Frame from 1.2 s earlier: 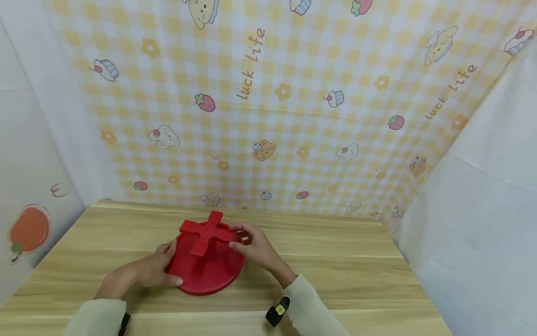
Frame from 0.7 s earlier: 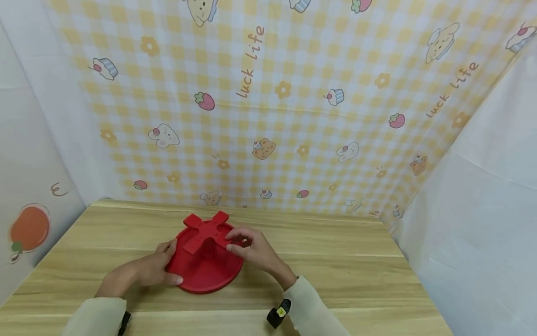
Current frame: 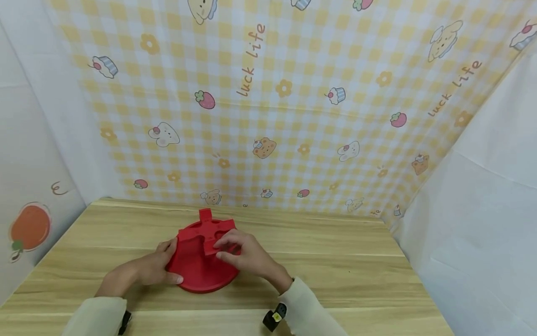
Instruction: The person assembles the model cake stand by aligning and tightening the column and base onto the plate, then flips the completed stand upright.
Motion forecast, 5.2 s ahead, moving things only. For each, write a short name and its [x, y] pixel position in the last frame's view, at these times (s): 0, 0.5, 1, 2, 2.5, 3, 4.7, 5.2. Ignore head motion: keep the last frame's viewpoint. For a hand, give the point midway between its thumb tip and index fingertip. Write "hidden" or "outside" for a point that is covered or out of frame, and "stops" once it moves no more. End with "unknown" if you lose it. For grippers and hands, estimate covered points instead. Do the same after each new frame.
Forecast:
left hand: [176, 259] [176, 259] [176, 258] [176, 259] [177, 259] [176, 259] [169, 239] [177, 261]
right hand: [210, 255] [222, 233] [222, 234] [230, 224] [220, 229] [210, 230] [228, 237] [225, 256]

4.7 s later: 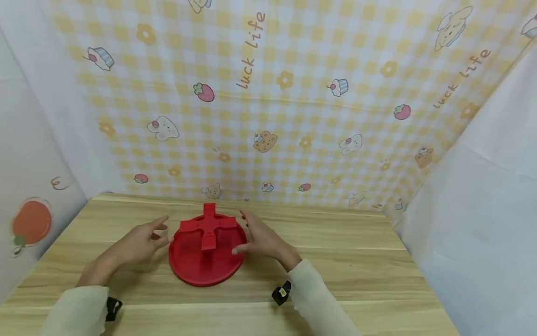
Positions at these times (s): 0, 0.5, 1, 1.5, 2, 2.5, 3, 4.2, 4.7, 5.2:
red round cake stand plate: [207, 253] [206, 254] [215, 246] [229, 245] [241, 238] [246, 233] [247, 229] [251, 231] [254, 230] [257, 235]
red cross-shaped base with column: [209, 223] [209, 224] [220, 214] [233, 206] [244, 197] [249, 196] [251, 198] hidden hidden hidden
left hand: [170, 234] [178, 256] [185, 245] [198, 243] [206, 231] [211, 229] [217, 218] [218, 217] [219, 216] [221, 224]
right hand: [229, 232] [226, 251] [235, 245] [255, 241] [267, 235] [273, 234] [278, 225] [285, 222] [286, 219] [287, 223]

